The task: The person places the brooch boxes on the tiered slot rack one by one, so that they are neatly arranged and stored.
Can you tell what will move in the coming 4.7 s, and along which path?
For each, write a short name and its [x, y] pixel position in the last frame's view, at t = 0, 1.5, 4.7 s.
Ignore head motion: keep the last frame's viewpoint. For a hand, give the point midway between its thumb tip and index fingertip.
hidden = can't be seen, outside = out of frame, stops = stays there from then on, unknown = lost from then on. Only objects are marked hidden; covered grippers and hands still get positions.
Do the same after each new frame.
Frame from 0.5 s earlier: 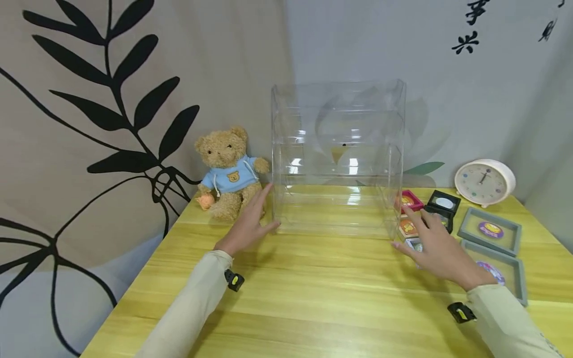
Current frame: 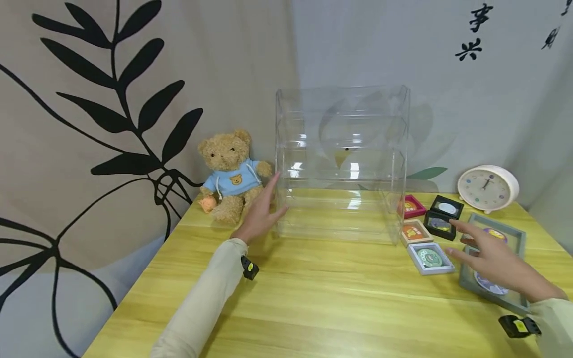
left hand: [279, 188] [283, 202] [283, 204]

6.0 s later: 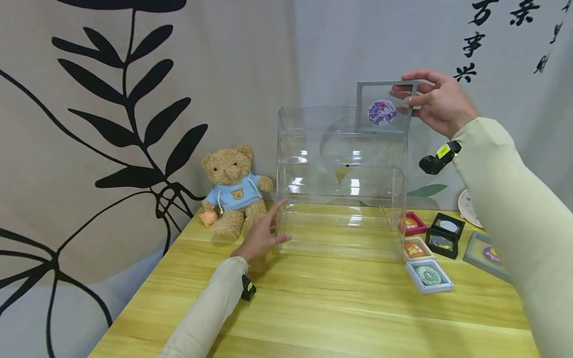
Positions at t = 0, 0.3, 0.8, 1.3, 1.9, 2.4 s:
gray frame box with purple-white brooch: [384, 108] [373, 103] [360, 108] [359, 96] [347, 113] [343, 112]
right hand: [394, 90] [382, 84] [364, 81] [366, 73] [355, 91] [358, 87]

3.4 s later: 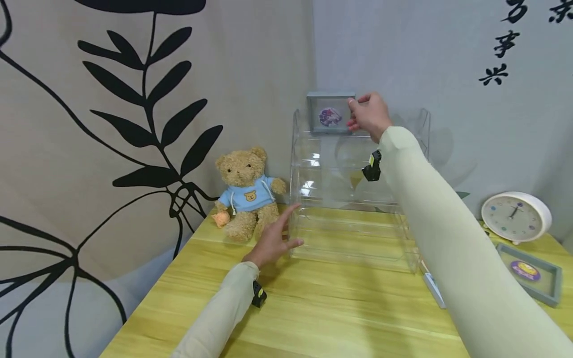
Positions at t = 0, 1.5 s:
right hand: [348, 101] [395, 159]

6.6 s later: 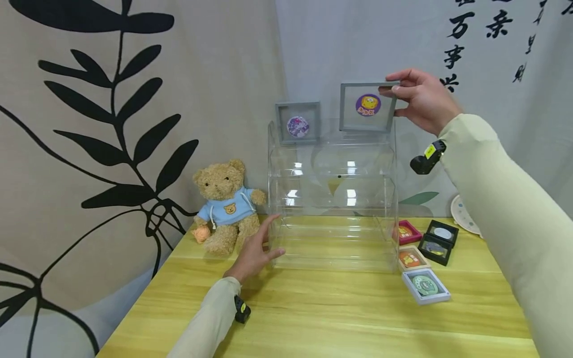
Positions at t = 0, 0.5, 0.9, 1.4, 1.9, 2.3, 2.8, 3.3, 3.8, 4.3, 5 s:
gray frame box with yellow-purple brooch: [368, 105] [351, 100] [348, 115] [351, 120] stops
right hand: [381, 84] [359, 81] [354, 96] [358, 103] [367, 104] [361, 104] [366, 104] [390, 145] [403, 208] [412, 269] [416, 282]

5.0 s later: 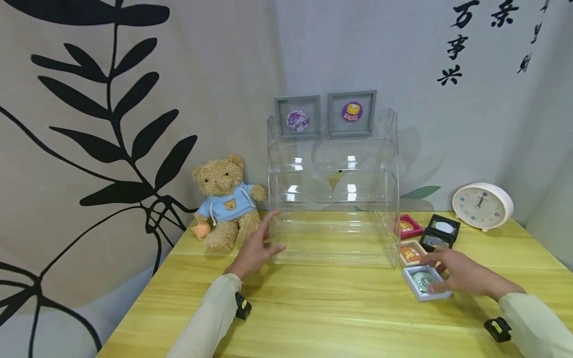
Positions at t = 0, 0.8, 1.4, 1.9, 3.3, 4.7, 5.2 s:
white box with green brooch: [425, 282] [420, 285] [400, 272] [379, 231] [335, 142] [295, 156] [296, 156]
right hand: [418, 277] [417, 285] [398, 265] [379, 229] [337, 141] [300, 149] [318, 162]

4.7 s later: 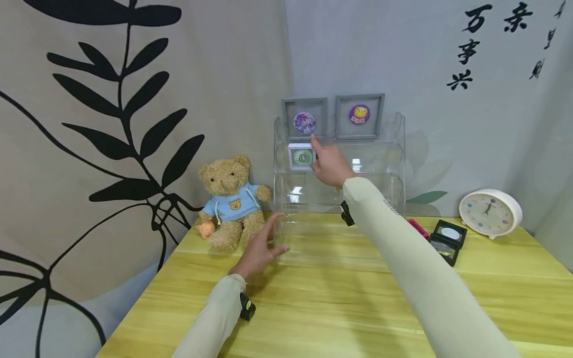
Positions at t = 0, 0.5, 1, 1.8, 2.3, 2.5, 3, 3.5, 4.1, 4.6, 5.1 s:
cream box with orange brooch: [416, 262] [416, 262] [416, 262] [416, 261] [417, 262] [417, 261] [420, 260] [425, 256] [429, 242] [410, 221] [378, 189]
right hand: [306, 150] [325, 164] [385, 197] [406, 252] [410, 260] [409, 260] [409, 261] [417, 255] [423, 240] [404, 220] [374, 188]

